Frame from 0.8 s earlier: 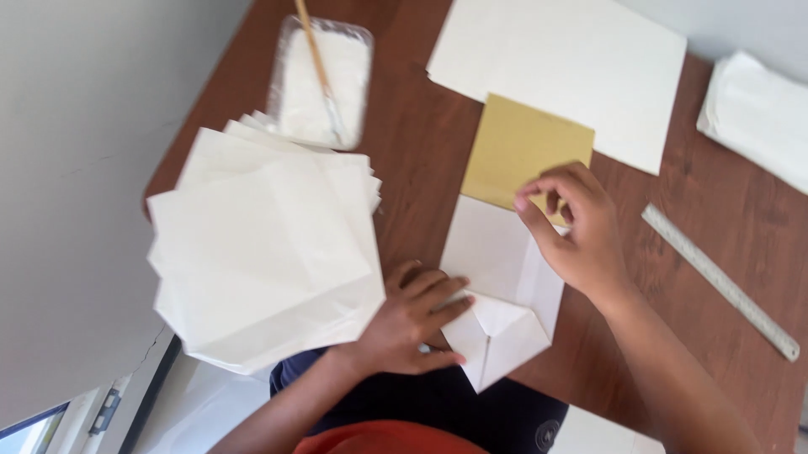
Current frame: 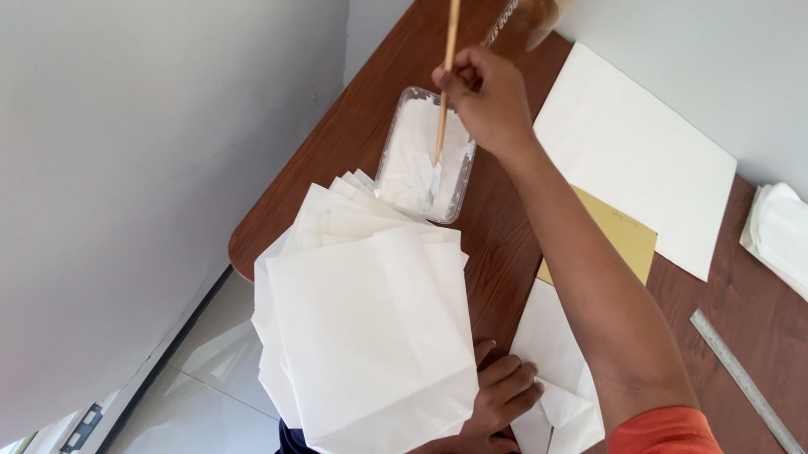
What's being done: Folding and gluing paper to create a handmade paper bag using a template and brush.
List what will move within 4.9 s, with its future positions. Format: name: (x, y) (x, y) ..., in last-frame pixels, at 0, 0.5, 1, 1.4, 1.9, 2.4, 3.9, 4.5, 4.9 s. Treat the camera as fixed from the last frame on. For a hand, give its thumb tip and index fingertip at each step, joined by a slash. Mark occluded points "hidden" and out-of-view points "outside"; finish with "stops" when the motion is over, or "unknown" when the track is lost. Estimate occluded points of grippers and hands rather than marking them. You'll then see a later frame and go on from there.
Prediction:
wooden-handled glue brush: (448, 69) (760, 274) outside outside outside outside outside outside (570, 137)
left hand: (531, 439)/(535, 381) (537, 453)/(545, 375) (543, 380)/(556, 345) (544, 381)/(560, 348) (550, 381)/(563, 347) (551, 382)/(565, 347) (554, 380)/(570, 347) (548, 403)/(556, 346) outside/(556, 362)
right hand: (435, 75)/(443, 83) outside/(794, 256) outside outside outside outside outside outside (597, 146)/(573, 153)

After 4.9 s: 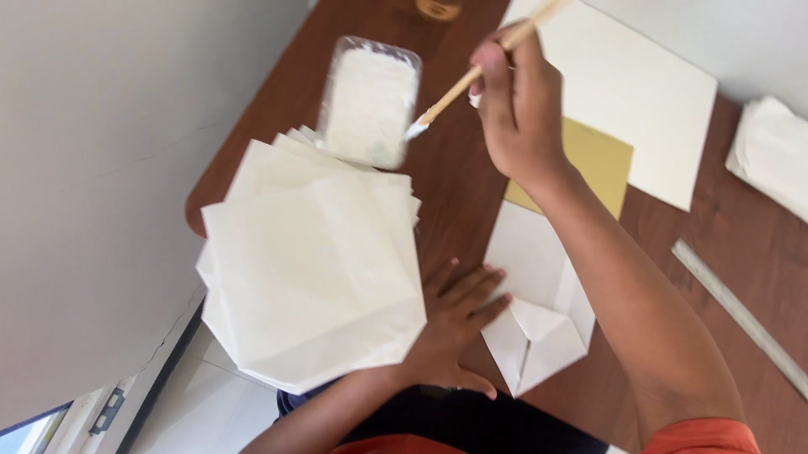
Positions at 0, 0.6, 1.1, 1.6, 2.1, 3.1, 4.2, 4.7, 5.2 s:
wooden-handled glue brush: (495, 59) (368, 119) stops
white folded paper bag: (537, 296) (537, 296) (526, 321) (525, 320) (527, 317) (530, 308) stops
yellow cardboard template: (587, 166) (587, 166) (559, 206) (555, 221) stops
left hand: (498, 401)/(513, 296) (487, 396)/(514, 315) (490, 377)/(486, 374) (490, 380)/(492, 383) (496, 385)/(492, 384) (507, 360)/(494, 365) (529, 353)/(525, 326) (523, 349)/(524, 327) (502, 370)/(524, 324)
right hand: (492, 49)/(482, 66) (508, 218)/(509, 213) (539, 399)/(544, 391) (539, 398)/(541, 400) (540, 396)/(546, 397) (540, 374)/(548, 377) (534, 364)/(545, 378) (551, 384)/(598, 382) (531, 354)/(557, 335)

